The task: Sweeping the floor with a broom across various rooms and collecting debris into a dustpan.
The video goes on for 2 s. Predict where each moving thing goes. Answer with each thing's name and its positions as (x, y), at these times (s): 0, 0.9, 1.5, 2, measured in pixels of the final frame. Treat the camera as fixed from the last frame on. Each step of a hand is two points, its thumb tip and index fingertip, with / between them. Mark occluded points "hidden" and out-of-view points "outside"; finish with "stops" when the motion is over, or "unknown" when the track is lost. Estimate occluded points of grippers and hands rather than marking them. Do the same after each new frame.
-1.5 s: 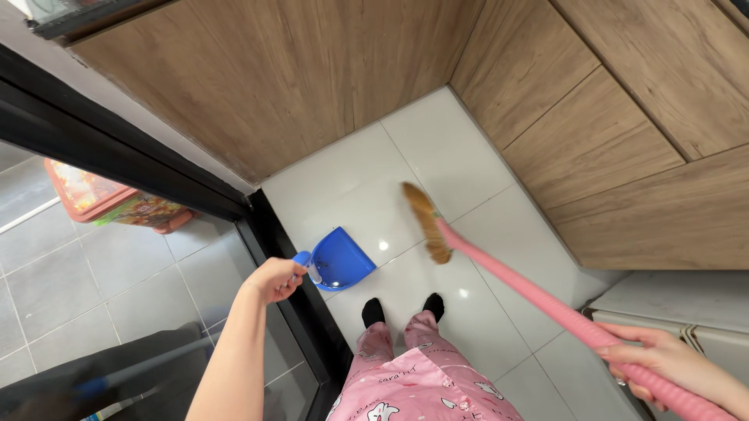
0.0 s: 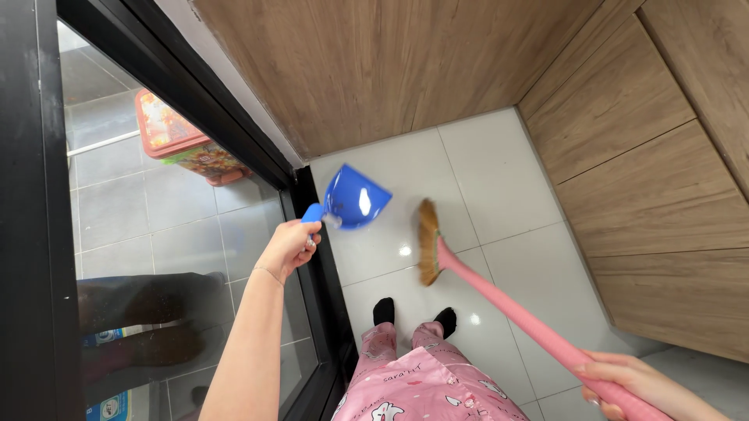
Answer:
pink-handled broom: (497, 298) (501, 280) (431, 309) (510, 286)
blue long-handled dustpan: (350, 202) (368, 187) (357, 185) (372, 198)
left hand: (319, 228)/(313, 230) (325, 234)/(320, 236) (317, 232)/(311, 233) (316, 245)/(310, 248)
right hand: (574, 367)/(558, 365) (573, 321)/(576, 334) (493, 361)/(473, 357) (549, 328)/(545, 326)

